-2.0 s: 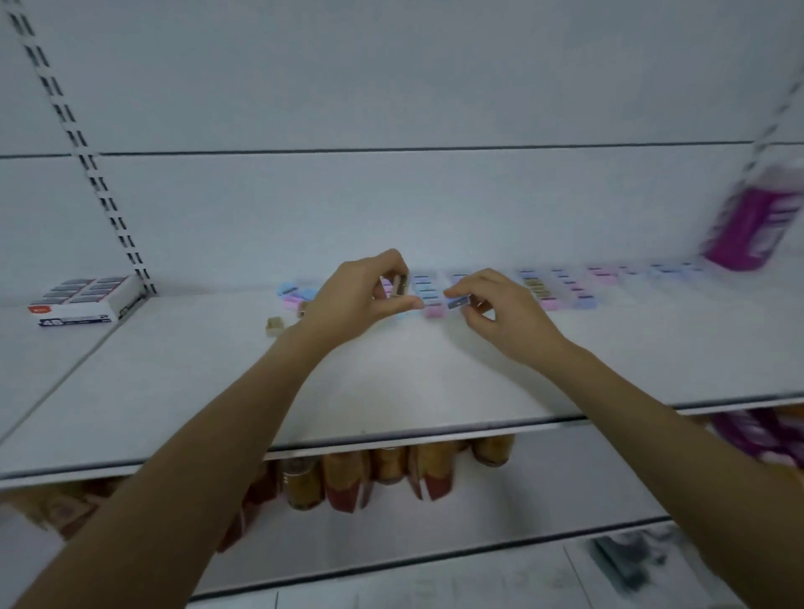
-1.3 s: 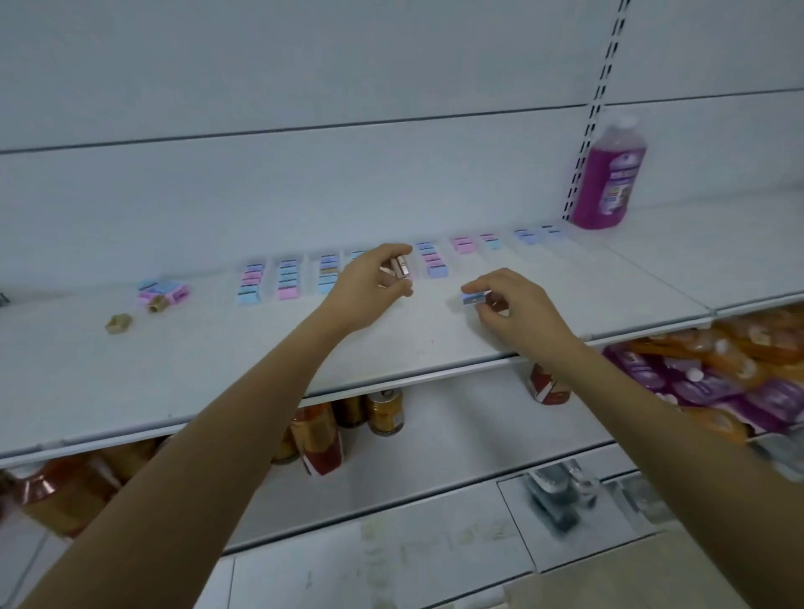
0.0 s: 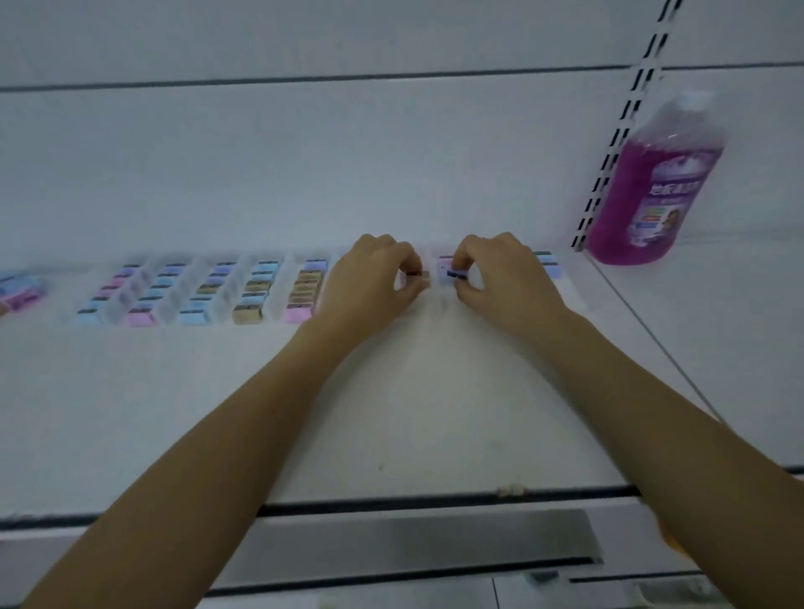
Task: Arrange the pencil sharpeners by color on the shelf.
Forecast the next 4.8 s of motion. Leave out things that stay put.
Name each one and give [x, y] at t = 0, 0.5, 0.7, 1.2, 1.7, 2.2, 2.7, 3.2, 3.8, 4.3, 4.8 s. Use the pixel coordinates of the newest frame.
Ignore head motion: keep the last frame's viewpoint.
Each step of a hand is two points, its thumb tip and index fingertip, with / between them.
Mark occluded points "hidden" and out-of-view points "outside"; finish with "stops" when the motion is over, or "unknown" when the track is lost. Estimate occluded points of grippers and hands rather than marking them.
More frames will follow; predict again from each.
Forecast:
brown pencil sharpener: outside outside outside outside outside outside outside outside [10, 304] [19, 299] [0, 297]
left hand: [423, 273]/[416, 266] [414, 271]/[411, 269] [411, 272]/[414, 267] [406, 279]/[407, 277] [299, 231]/[304, 215] outside outside outside outside outside outside
right hand: [459, 271]/[459, 263] [470, 275]/[459, 275] [469, 278]/[457, 274] [469, 273]/[458, 264] [410, 306]/[388, 289] outside outside outside outside outside outside

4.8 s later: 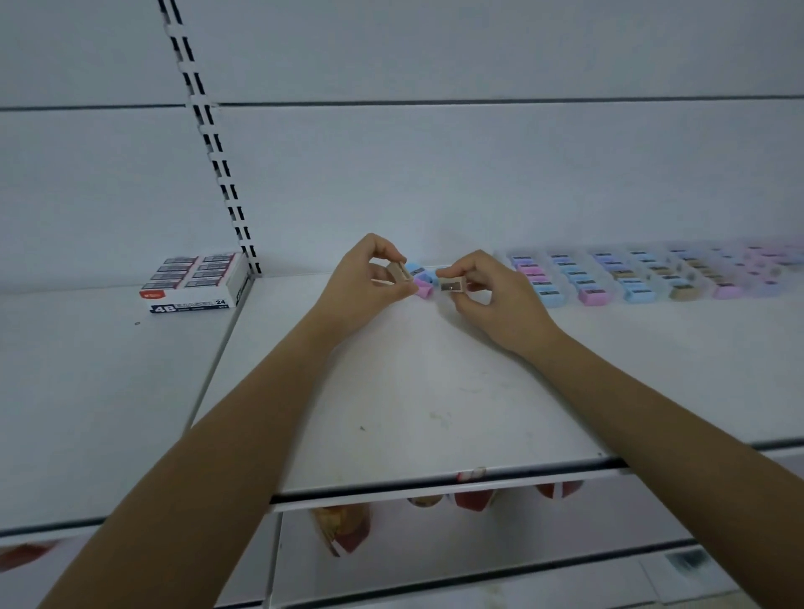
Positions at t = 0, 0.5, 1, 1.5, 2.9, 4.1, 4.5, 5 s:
brown pencil sharpener: [398, 271] [417, 266] [652, 295] outside outside outside outside hidden
brown pencil sharpener: [452, 285] [468, 294] [787, 344] outside outside outside outside outside
left hand: [417, 285]/[399, 261] [423, 281]/[425, 253] [656, 304]/[666, 276] outside outside outside outside outside/[791, 147]
right hand: [454, 294]/[446, 279] [463, 301]/[460, 282] [736, 364]/[771, 340] outside outside outside outside outside

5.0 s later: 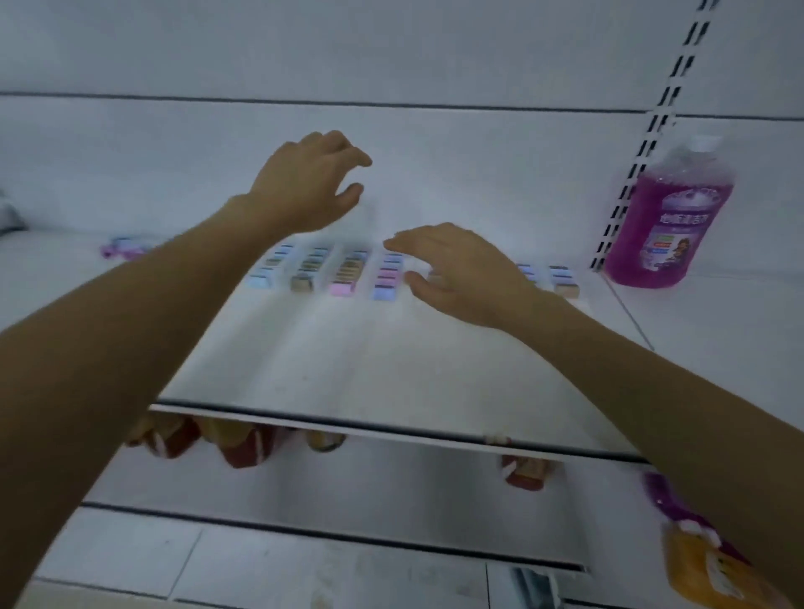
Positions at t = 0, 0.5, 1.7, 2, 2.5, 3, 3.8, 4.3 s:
pink pencil sharpener: [108, 251] [108, 251] [85, 251] [60, 244] outside outside [47, 236] [251, 268]
pink pencil sharpener: [132, 254] [132, 254] [118, 250] [74, 256] [57, 248] [38, 238] [105, 281] [337, 335]
left hand: [360, 178]/[366, 149] outside [85, 254]/[94, 252] [59, 248]/[70, 233] [31, 231]/[10, 215] [33, 233]/[9, 221] [109, 246]/[118, 226] [303, 268]/[317, 255]
right hand: [405, 270]/[387, 239] [85, 286]/[85, 253] [104, 249]/[116, 247] [71, 257]/[68, 251] [64, 257]/[62, 233] [53, 245]/[63, 232] [135, 283]/[154, 272] [357, 336]/[360, 314]

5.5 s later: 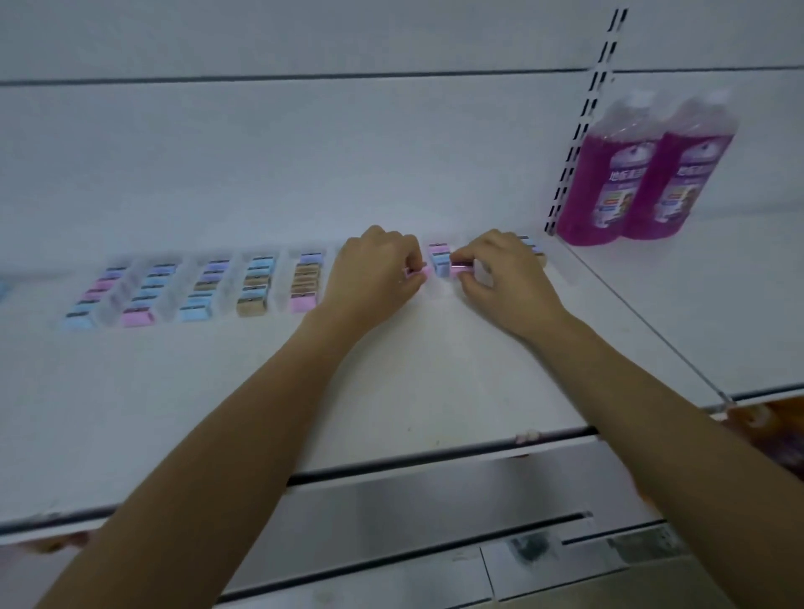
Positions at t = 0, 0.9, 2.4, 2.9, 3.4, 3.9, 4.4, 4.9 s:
pink pencil sharpener: [418, 270] [418, 283] [408, 286] stops
pink pencil sharpener: [461, 269] [448, 281] stops
left hand: [424, 263]/[415, 259] [411, 263]/[415, 263] outside outside outside outside outside outside
right hand: [464, 274]/[452, 260] [467, 281]/[457, 279] outside outside outside outside outside outside

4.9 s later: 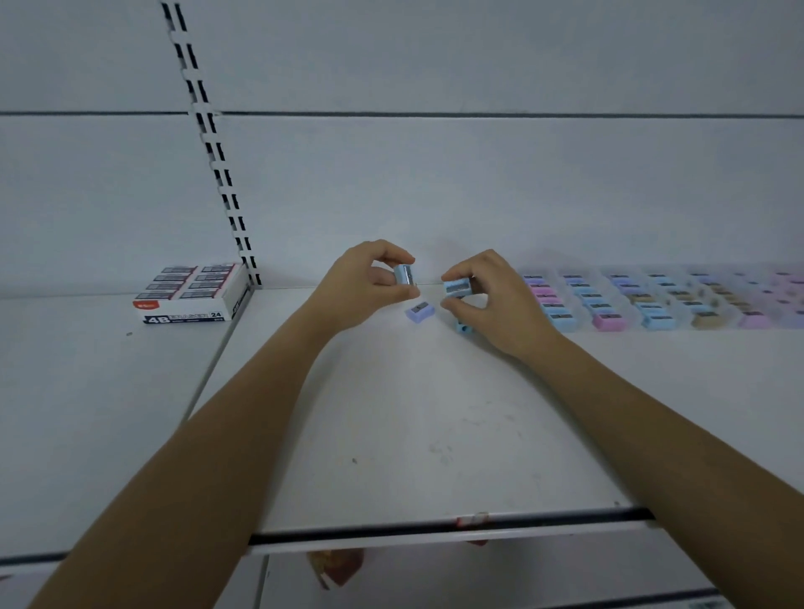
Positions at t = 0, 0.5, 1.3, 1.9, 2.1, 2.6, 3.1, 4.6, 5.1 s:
light blue pencil sharpener: [403, 274] [401, 267] [565, 253] outside outside outside outside outside outside
light blue pencil sharpener: [457, 288] [469, 288] [650, 306] outside outside outside outside stops
left hand: [419, 287]/[414, 260] [420, 281]/[417, 258] [567, 260]/[576, 244] outside outside outside outside outside [711, 297]/[668, 267]
right hand: [445, 296]/[444, 280] [452, 291]/[444, 277] [616, 316]/[648, 308] outside outside outside outside outside outside/[761, 383]

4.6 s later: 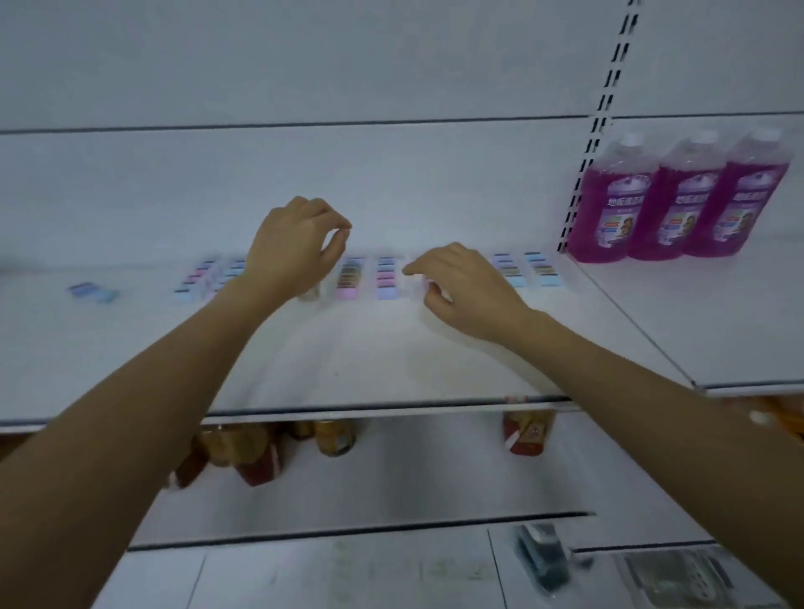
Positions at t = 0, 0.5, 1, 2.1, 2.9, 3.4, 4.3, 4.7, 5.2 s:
purple pencil sharpener: [83, 289] hidden hidden [70, 291] [31, 287] [108, 313] [352, 280] [385, 239] [421, 237]
light blue pencil sharpener: [106, 296] [106, 296] [106, 296] [108, 287] [85, 287] [156, 340] [426, 339] [499, 290] [488, 253]
left hand: [344, 226]/[341, 229] [46, 260]/[67, 241] [14, 268]/[52, 247] [46, 292]/[60, 280] [26, 298]/outside [92, 336]/[90, 307] [345, 298]/[360, 269] [373, 240]/[394, 230] [421, 238]/[425, 227]
right hand: [435, 289]/[414, 279] [149, 356]/[129, 329] [150, 286]/[124, 269] [92, 293]/[79, 271] [61, 293]/[53, 282] [130, 349]/[124, 335] [377, 347]/[403, 317] [480, 298]/[480, 269] [482, 259]/[482, 249]

